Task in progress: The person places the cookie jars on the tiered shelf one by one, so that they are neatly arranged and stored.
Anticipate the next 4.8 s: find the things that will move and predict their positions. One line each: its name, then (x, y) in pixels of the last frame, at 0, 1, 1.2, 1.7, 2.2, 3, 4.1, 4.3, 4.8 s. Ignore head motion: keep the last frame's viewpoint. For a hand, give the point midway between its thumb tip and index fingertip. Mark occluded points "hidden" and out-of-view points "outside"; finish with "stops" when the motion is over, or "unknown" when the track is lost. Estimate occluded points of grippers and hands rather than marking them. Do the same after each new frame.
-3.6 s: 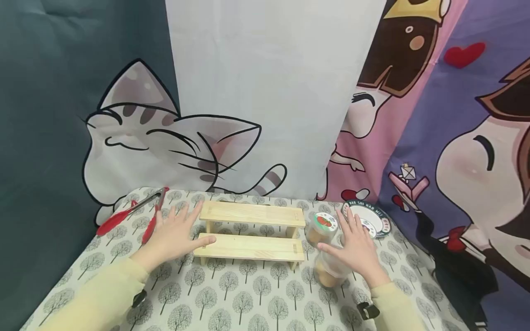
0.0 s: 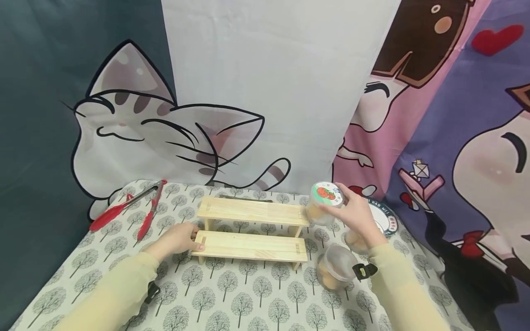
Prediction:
cookie jar with orange fruit lid: (323, 203) (270, 195) (259, 194) (239, 196) stops
right hand: (327, 194) (273, 183) (261, 184) (239, 184) (240, 184) (274, 186) (348, 208) (357, 212) (369, 222)

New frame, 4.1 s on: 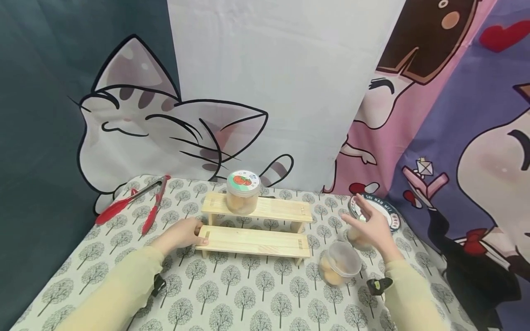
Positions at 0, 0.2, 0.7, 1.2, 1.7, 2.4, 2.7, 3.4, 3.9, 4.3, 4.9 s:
cookie jar with purple grape lid: (360, 234) (360, 234) (365, 230) (366, 231) (367, 231) (366, 230) (365, 224) (349, 209) (329, 203) (310, 200) (289, 197)
right hand: (351, 205) (359, 210) (372, 220) (378, 226) (376, 228) (376, 226) (376, 219) (359, 201) (338, 195) (317, 191) (294, 188)

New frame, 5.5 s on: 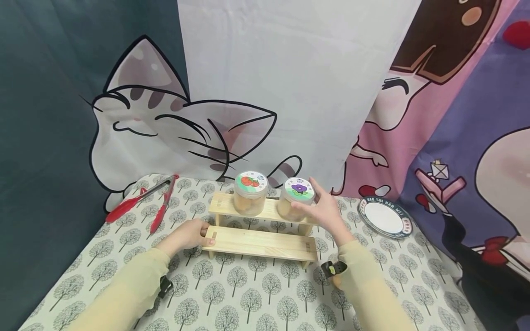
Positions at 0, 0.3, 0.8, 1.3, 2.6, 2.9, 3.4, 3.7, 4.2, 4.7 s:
cookie jar with plain clear lid: (336, 274) (336, 274) (336, 274) (336, 274) (336, 274) (336, 274) (351, 273) (350, 272) (354, 268) (354, 264)
right hand: (302, 190) (309, 189) (325, 199) (339, 211) (354, 253) (356, 261) (356, 264) (356, 263) (358, 254) (354, 247)

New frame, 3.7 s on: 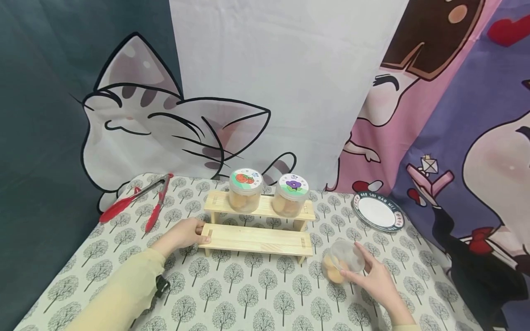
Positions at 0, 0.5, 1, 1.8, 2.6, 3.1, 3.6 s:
cookie jar with plain clear lid: (342, 261) (344, 257) (342, 250) (305, 242) (266, 235) (248, 230) (241, 230)
right hand: (350, 256) (352, 248) (348, 241) (315, 231) (273, 226) (254, 222) (245, 222)

